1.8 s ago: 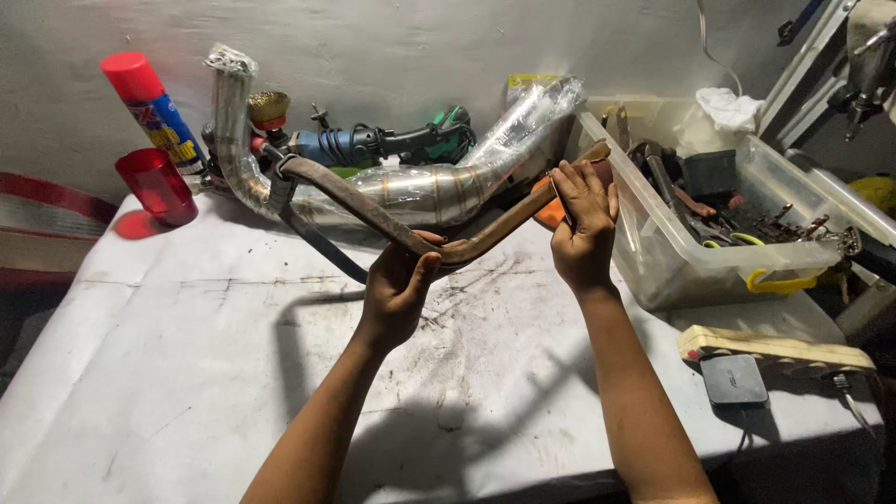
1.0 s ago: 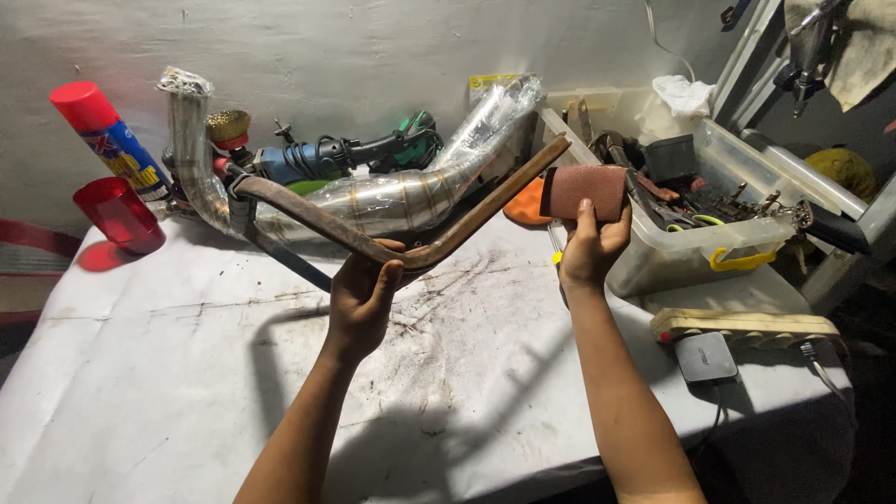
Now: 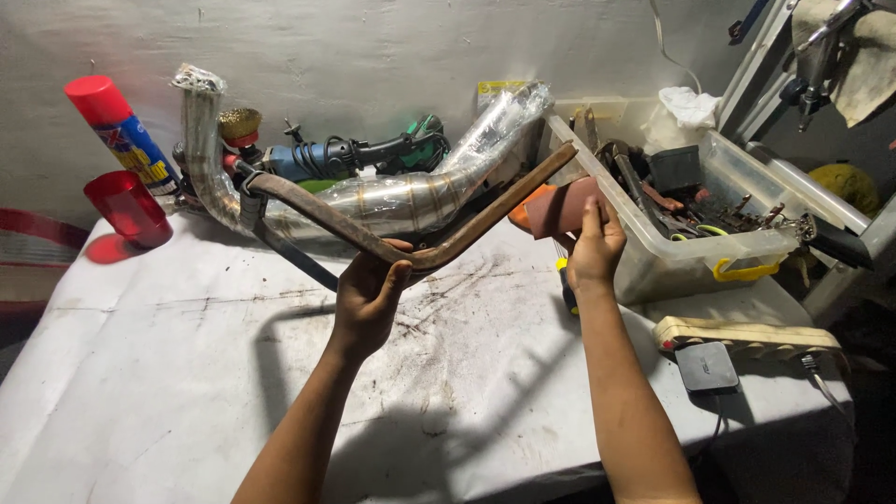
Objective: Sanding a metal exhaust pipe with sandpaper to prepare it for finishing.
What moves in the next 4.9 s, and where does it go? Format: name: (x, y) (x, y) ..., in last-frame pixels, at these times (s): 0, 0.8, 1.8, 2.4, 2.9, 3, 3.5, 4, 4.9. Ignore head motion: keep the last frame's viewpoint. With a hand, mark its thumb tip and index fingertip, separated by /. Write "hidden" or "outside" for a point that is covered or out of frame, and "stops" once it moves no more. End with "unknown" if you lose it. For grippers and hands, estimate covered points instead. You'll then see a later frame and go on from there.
reddish-brown sandpaper piece: (564, 209) (569, 203) (560, 180) (566, 184) (566, 185) (565, 183) (538, 201) (566, 199) (532, 205)
right hand: (590, 199)/(588, 193) (578, 197)/(582, 181) (535, 218)/(519, 201) (538, 215)/(525, 202) (539, 217)/(525, 202) (539, 217)/(527, 201) (512, 247)/(490, 225) (550, 232)/(538, 221) (497, 257)/(484, 232)

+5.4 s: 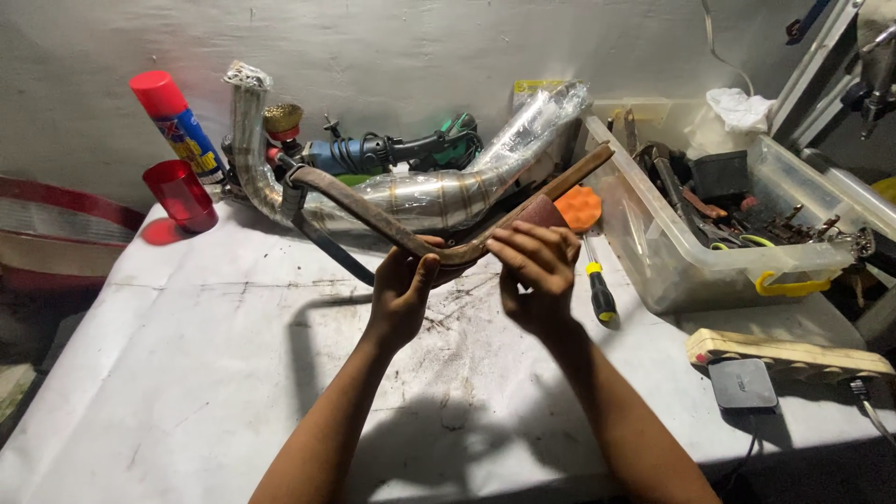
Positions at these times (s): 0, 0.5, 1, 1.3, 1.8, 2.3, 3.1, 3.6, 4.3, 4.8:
reddish-brown sandpaper piece: (535, 217) (566, 201) (558, 208) (569, 195) (544, 208) (530, 208) (560, 194) (556, 203) (563, 204) (562, 214)
left hand: (433, 252)/(443, 241) (431, 253)/(441, 244) (437, 255)/(444, 246) (433, 250)/(443, 239) (437, 252)/(442, 241) (434, 246)/(442, 234) (454, 253)/(456, 243) (460, 254)/(463, 246) (456, 257)/(461, 247) (428, 237)/(437, 230)
right hand: (511, 262)/(483, 246) (528, 246)/(515, 220) (533, 252)/(510, 231) (545, 239)/(521, 219) (522, 252)/(494, 238) (509, 256)/(480, 243) (539, 243)/(512, 210) (518, 251)/(503, 221) (545, 235)/(520, 212) (559, 219)/(547, 191)

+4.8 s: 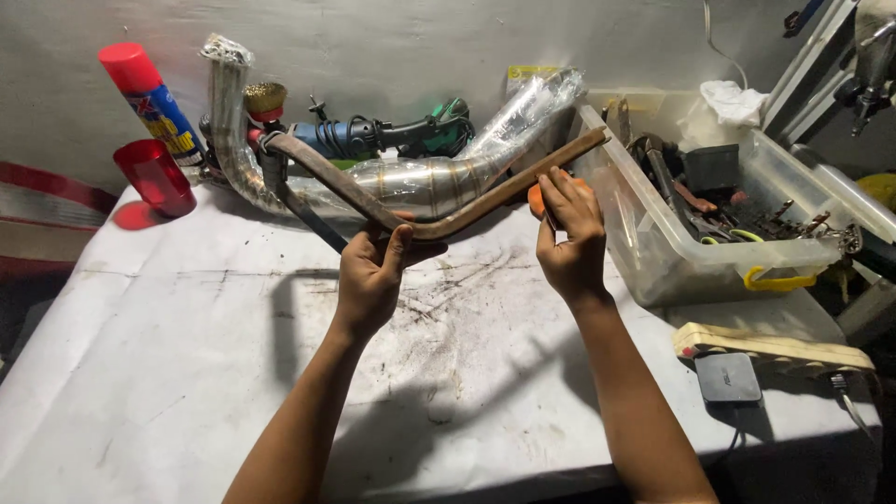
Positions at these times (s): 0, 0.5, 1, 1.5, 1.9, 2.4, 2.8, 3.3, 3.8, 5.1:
reddish-brown sandpaper piece: (554, 204) (565, 209) (567, 211) (591, 172) (538, 181) (538, 186) (537, 191) (485, 218) (458, 219) (520, 220)
right hand: (551, 210)/(540, 181) (579, 203)/(593, 185) (576, 201)/(594, 184) (576, 176)/(585, 155) (534, 205)/(526, 159) (548, 214)/(537, 161) (544, 233)/(539, 170) (504, 267)/(483, 195) (480, 274)/(462, 201) (512, 248)/(505, 189)

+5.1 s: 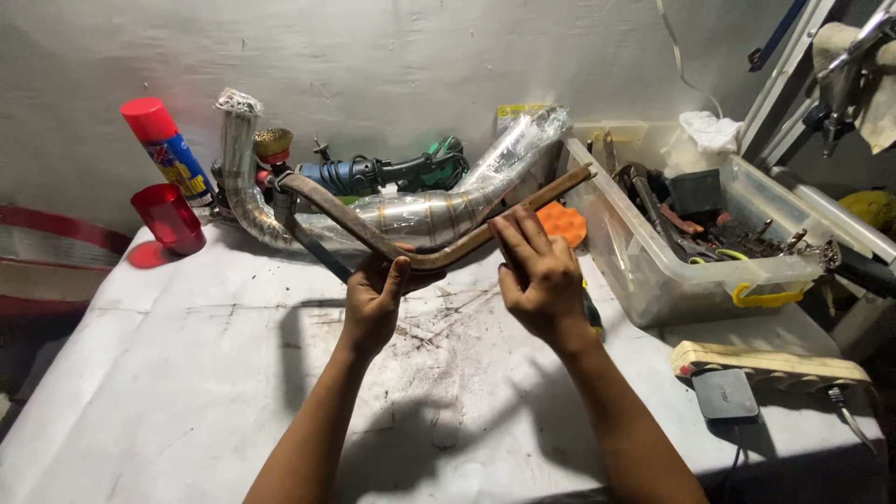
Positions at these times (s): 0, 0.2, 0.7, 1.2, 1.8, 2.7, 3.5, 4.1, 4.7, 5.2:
reddish-brown sandpaper piece: (511, 248) (480, 270) (521, 248) (476, 278) (537, 253) (517, 260) (491, 272) (535, 249) (495, 276) (531, 252)
left hand: (413, 255)/(422, 249) (411, 255)/(420, 248) (413, 257)/(420, 254) (419, 255)/(428, 253) (420, 263)/(427, 259) (419, 262)/(431, 257) (427, 268)/(435, 260) (434, 268)/(445, 261) (422, 268)/(434, 263) (417, 266)/(431, 262)
right hand: (505, 274)/(495, 220) (477, 298)/(453, 246) (523, 272)/(504, 220) (484, 315)/(454, 260) (535, 279)/(508, 229) (518, 277)/(488, 231) (499, 294)/(468, 250) (535, 265)/(516, 219) (503, 296)/(473, 254) (536, 268)/(514, 225)

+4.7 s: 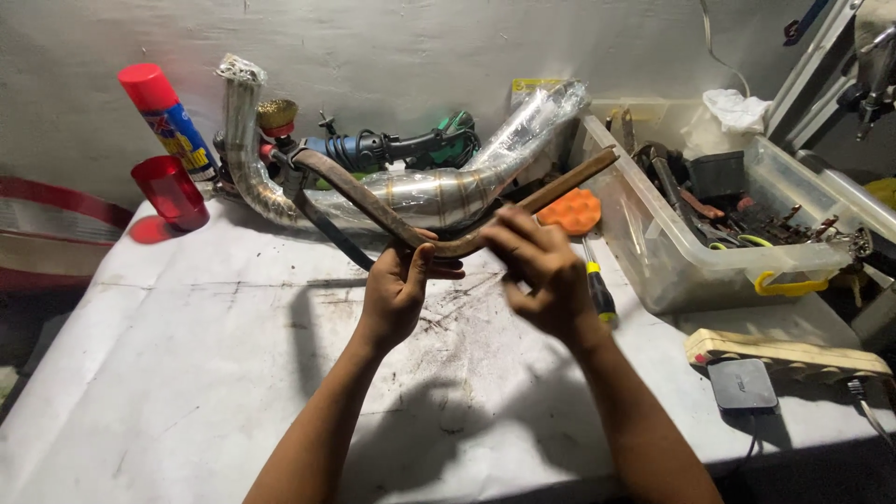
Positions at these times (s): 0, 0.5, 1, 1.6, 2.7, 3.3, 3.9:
reddish-brown sandpaper piece: (508, 256) (546, 232) (530, 244) (547, 236) (549, 233) (523, 247) (526, 244)
right hand: (515, 278)/(486, 233) (550, 249)/(529, 203) (534, 262)/(504, 216) (548, 253)/(527, 208) (549, 250)/(532, 202) (527, 264)/(501, 219) (524, 262)/(506, 212)

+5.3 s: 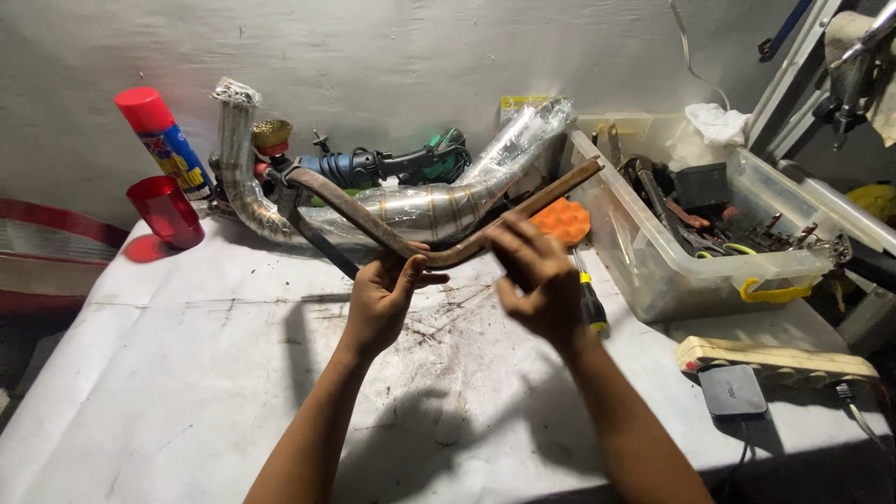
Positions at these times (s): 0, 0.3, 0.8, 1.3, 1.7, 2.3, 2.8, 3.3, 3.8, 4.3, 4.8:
reddish-brown sandpaper piece: (511, 262) (506, 262) (510, 260) (540, 242) (532, 254) (496, 275) (472, 286) (496, 275) (475, 284) (525, 252) (484, 278)
right hand: (514, 282)/(488, 237) (509, 282)/(486, 229) (511, 278)/(486, 233) (537, 258)/(521, 211) (530, 270)/(509, 222) (481, 278)/(468, 246) (461, 288)/(450, 260) (483, 273)/(472, 245) (462, 288)/(454, 259) (509, 249)/(509, 222) (471, 278)/(462, 250)

